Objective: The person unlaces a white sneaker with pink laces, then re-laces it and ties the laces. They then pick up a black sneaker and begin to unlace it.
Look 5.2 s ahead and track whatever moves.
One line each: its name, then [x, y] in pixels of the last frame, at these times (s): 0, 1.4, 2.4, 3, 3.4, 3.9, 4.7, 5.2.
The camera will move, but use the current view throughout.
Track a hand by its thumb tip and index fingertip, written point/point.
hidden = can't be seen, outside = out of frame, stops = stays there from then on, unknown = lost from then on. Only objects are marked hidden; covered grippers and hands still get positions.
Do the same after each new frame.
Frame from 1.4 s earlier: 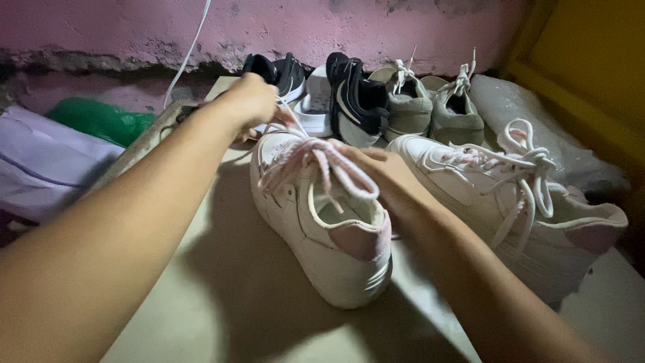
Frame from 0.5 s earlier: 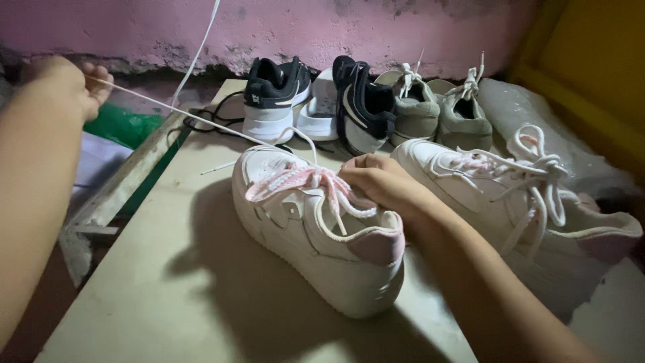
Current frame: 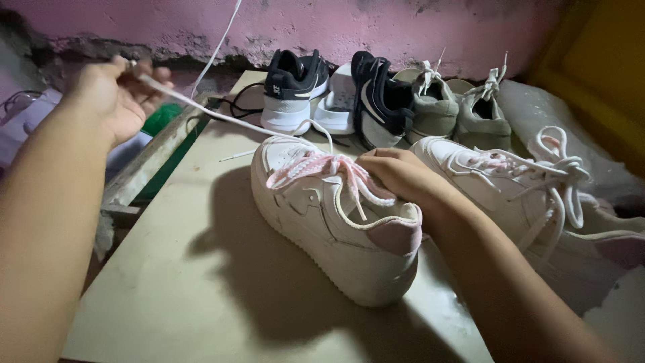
white sneaker with pink laces: [335, 217] [313, 234] [355, 191] [350, 195] stops
white shoelace: [214, 114] [215, 171] [303, 136] [298, 138] stops
left hand: [120, 59]/[135, 69] [210, 112]/[219, 119] [285, 132]/[291, 123] [291, 131]/[291, 134] [288, 138]/[285, 140] [287, 138]/[290, 143] [287, 138]/[287, 139] [286, 132]/[286, 136]
right hand: [363, 161]/[358, 167] [268, 212]/[271, 162] [354, 137]/[343, 119] [347, 151]/[329, 139] [341, 154]/[325, 141] stops

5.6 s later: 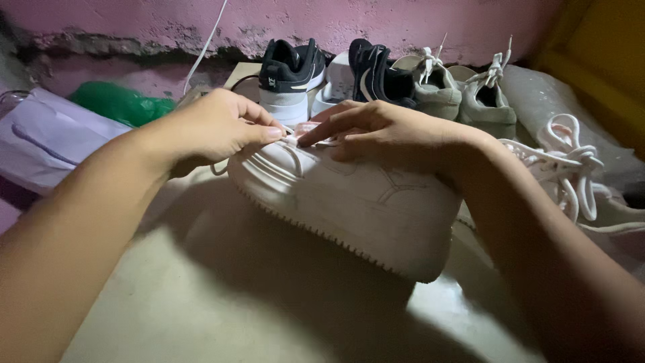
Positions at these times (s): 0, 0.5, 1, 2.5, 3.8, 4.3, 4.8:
left hand: [277, 135]/[278, 139] [277, 130]/[279, 133] [286, 127]/[288, 132] [285, 129]/[283, 139] [282, 130]/[282, 141] [281, 131]/[280, 138] [290, 131]/[283, 139]
right hand: [333, 151]/[303, 142] [339, 146]/[309, 134] [349, 145]/[317, 136] [342, 144]/[316, 135] stops

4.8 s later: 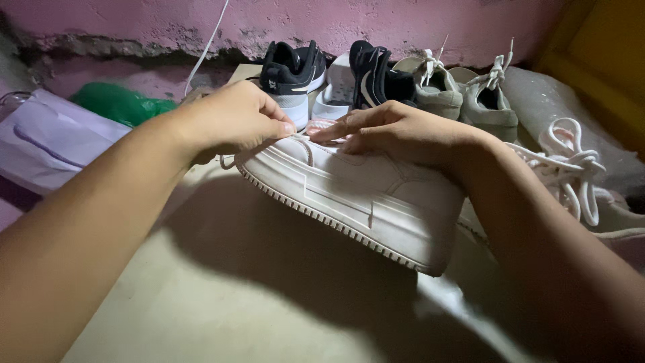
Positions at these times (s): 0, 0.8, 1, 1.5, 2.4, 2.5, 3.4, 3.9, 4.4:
white shoelace: [297, 136] [292, 134] [297, 134] [297, 134] [299, 138] [298, 137] [289, 149] [277, 140] [281, 137]
left hand: [294, 131]/[287, 139] [287, 133]/[287, 140] [288, 132]/[285, 140] [291, 131]/[289, 138] [288, 136]/[284, 136] [285, 136]/[280, 141] [281, 148]/[280, 149] [265, 140]/[267, 132] [298, 150]/[309, 127]
right hand: [343, 148]/[318, 136] [328, 145]/[305, 138] [333, 147]/[312, 138] [339, 143]/[319, 136] [337, 146]/[316, 139] [336, 147]/[316, 138] [329, 159]/[309, 151] [331, 153]/[314, 147] [331, 139]/[312, 142]

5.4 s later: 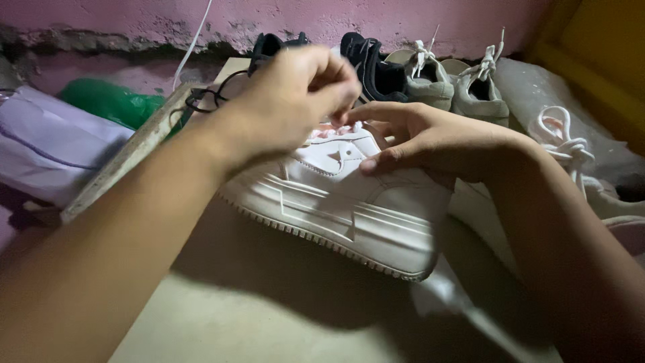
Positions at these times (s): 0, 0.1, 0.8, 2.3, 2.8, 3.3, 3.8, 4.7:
white shoelace: hidden hidden [298, 126] [188, 166] [226, 178] [259, 157] [263, 155] [257, 164]
left hand: [351, 86]/[352, 92] [391, 55]/[397, 62] [314, 145]/[335, 122] [88, 45]/[122, 67] [267, 107]/[276, 99] [286, 142]/[293, 127] [287, 140]/[275, 120] [281, 139]/[262, 124]

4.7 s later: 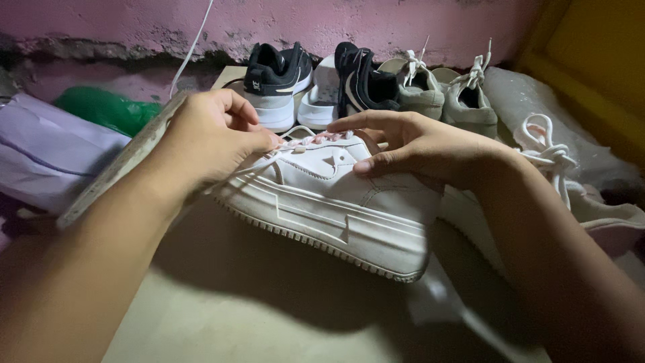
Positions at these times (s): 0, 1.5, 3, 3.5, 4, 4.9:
white sneaker with pink laces: [326, 196] [323, 204] [324, 197] [328, 192] [330, 194] [320, 182]
white shoelace: [252, 167] [250, 181] [265, 163] [299, 134] [322, 141] [381, 158]
left hand: [276, 143]/[257, 128] [276, 158]/[271, 142] [287, 153]/[266, 122] [302, 148]/[294, 119] [337, 140]/[328, 144] [530, 120]/[549, 132]
right hand: [359, 173]/[332, 131] [356, 184]/[323, 130] [358, 173]/[331, 129] [362, 168]/[337, 128] [366, 165]/[341, 131] [358, 159]/[336, 130]

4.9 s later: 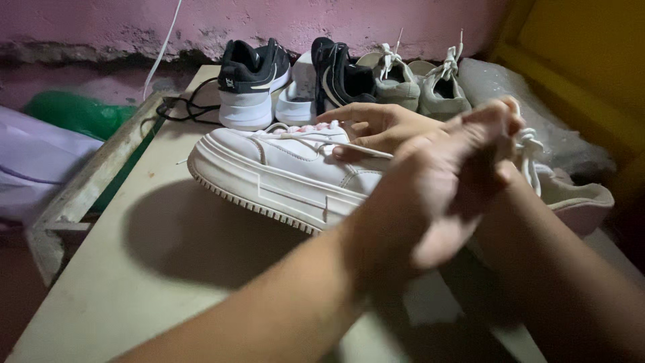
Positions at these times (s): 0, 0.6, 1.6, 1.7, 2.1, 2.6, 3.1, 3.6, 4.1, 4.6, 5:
white sneaker with pink laces: [302, 176] [324, 196] [285, 181] [278, 159] [276, 158] [277, 157] [280, 152] [279, 153] [281, 155] [282, 151] [286, 147]
white shoelace: [358, 149] [369, 137] [327, 227] stops
left hand: [499, 105]/[518, 116] [353, 112]/[352, 99] [279, 120]/[275, 131] [250, 89]/[254, 84] [228, 128]/[231, 111] [260, 124]/[263, 108] [248, 88]/[243, 86] [265, 93]/[258, 89] [269, 114]/[262, 104] [242, 95]/[234, 71] [208, 119]/[200, 114]
right hand: [338, 152]/[317, 124] [347, 143]/[340, 110] [324, 194]/[312, 145] [324, 174]/[311, 125] [321, 192]/[341, 110] [322, 190]/[336, 122] [323, 178]/[339, 124] [322, 180]/[339, 123] [322, 184]/[337, 126] [323, 179]/[338, 124] [324, 170]/[340, 121]

